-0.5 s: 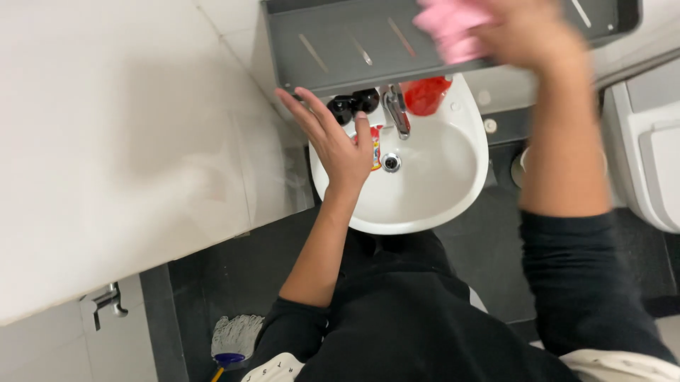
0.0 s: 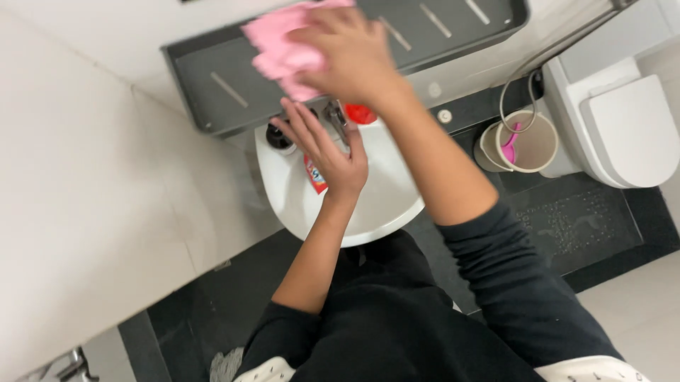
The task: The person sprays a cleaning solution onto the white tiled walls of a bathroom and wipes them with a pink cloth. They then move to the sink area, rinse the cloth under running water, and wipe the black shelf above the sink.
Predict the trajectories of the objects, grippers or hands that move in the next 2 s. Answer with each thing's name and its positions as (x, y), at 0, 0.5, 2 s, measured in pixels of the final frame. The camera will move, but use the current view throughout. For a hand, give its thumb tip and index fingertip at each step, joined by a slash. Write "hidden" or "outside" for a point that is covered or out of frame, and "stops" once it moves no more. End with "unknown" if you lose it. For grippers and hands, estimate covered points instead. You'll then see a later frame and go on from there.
pink cloth: (289, 45) hidden (106, 135)
left hand: (349, 125)/(293, 108) (367, 144)/(336, 110) (144, 215)/(134, 185)

